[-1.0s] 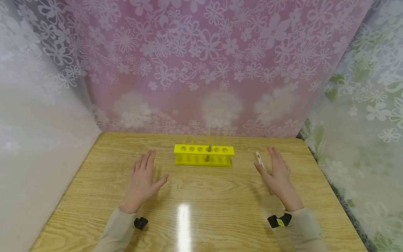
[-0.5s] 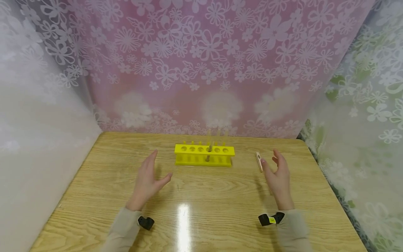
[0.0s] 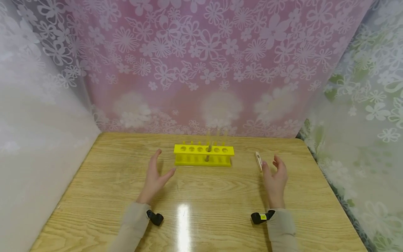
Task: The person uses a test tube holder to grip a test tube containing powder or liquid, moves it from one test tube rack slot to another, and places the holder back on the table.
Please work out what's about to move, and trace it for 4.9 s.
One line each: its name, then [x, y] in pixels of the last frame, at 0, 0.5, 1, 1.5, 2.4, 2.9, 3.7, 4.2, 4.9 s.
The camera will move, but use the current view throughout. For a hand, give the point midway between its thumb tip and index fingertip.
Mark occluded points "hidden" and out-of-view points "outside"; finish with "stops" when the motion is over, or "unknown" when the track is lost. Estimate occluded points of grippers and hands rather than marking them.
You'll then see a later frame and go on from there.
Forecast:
wooden test tube holder: [259, 162] [259, 162] [259, 162] [259, 162] [261, 166] [260, 167] [262, 160] [262, 160] [257, 152]
left hand: [172, 158] [177, 155] [179, 155] [183, 152] [188, 157] stops
right hand: [273, 159] [273, 163] [272, 165] [270, 166] [266, 171] [266, 171] [267, 165] [268, 165] [263, 156]

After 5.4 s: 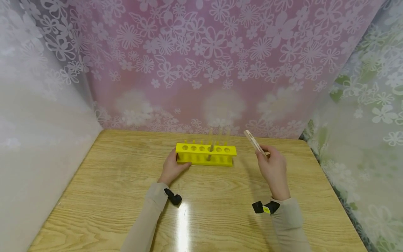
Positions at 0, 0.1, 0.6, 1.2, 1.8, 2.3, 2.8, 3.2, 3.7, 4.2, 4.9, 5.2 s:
wooden test tube holder: [256, 143] [254, 143] [248, 140] [240, 135] [234, 134] [230, 135] [224, 137] [222, 137] [221, 138] stops
right hand: [261, 148] [260, 147] [253, 145] [244, 139] [239, 138] [235, 140] [229, 142] stops

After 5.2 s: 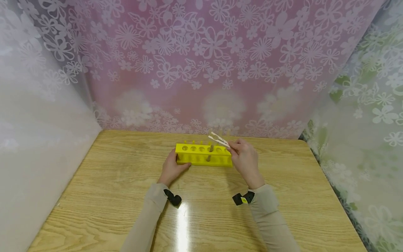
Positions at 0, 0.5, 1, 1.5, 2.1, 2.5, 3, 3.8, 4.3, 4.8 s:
wooden test tube holder: [221, 141] [220, 144] [219, 146] [219, 146] [219, 146] [219, 147] [220, 145] [224, 140] [228, 138] [230, 136]
glass test tube with dark contents: [210, 150] [210, 150] [210, 150] [210, 150] [211, 150] [210, 151] [211, 148] [213, 143] [216, 141] [218, 140]
right hand: [231, 145] [230, 147] [230, 150] [228, 151] [228, 150] [228, 151] [230, 149] [233, 145] [237, 143] [241, 142]

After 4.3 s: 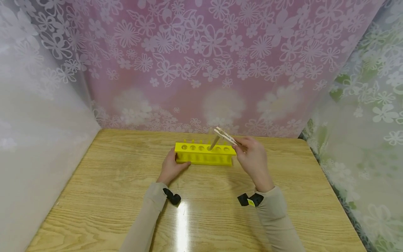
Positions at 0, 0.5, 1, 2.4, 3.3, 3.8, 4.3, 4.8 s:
wooden test tube holder: [227, 137] [230, 135] [234, 136] [231, 137] [228, 143] [226, 145] stops
glass test tube with dark contents: [215, 140] [218, 139] [222, 139] [221, 142] [220, 148] [219, 150] stops
right hand: [237, 142] [240, 141] [244, 141] [241, 141] [237, 146] [236, 149] stops

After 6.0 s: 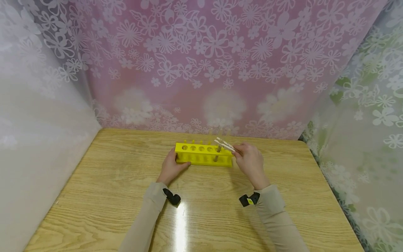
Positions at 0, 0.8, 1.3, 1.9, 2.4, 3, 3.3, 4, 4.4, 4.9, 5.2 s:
wooden test tube holder: [227, 146] [227, 144] [226, 144] [227, 142] [232, 139] [241, 139] [248, 138] [256, 142] [262, 145] [264, 149] [263, 151]
right hand: [236, 149] [236, 148] [237, 148] [238, 147] [240, 144] [248, 144] [253, 143] [262, 147] [267, 149] [268, 152] [267, 155]

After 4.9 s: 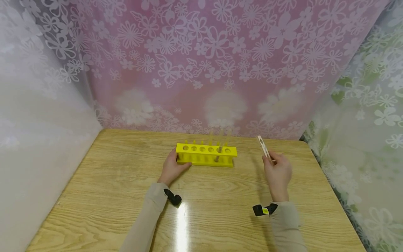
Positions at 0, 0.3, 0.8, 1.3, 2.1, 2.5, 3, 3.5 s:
wooden test tube holder: [265, 149] [264, 152] [261, 158] [259, 162] [259, 163] stops
right hand: [269, 153] [268, 155] [264, 161] [264, 165] [264, 166] [264, 171] [262, 169] [263, 167]

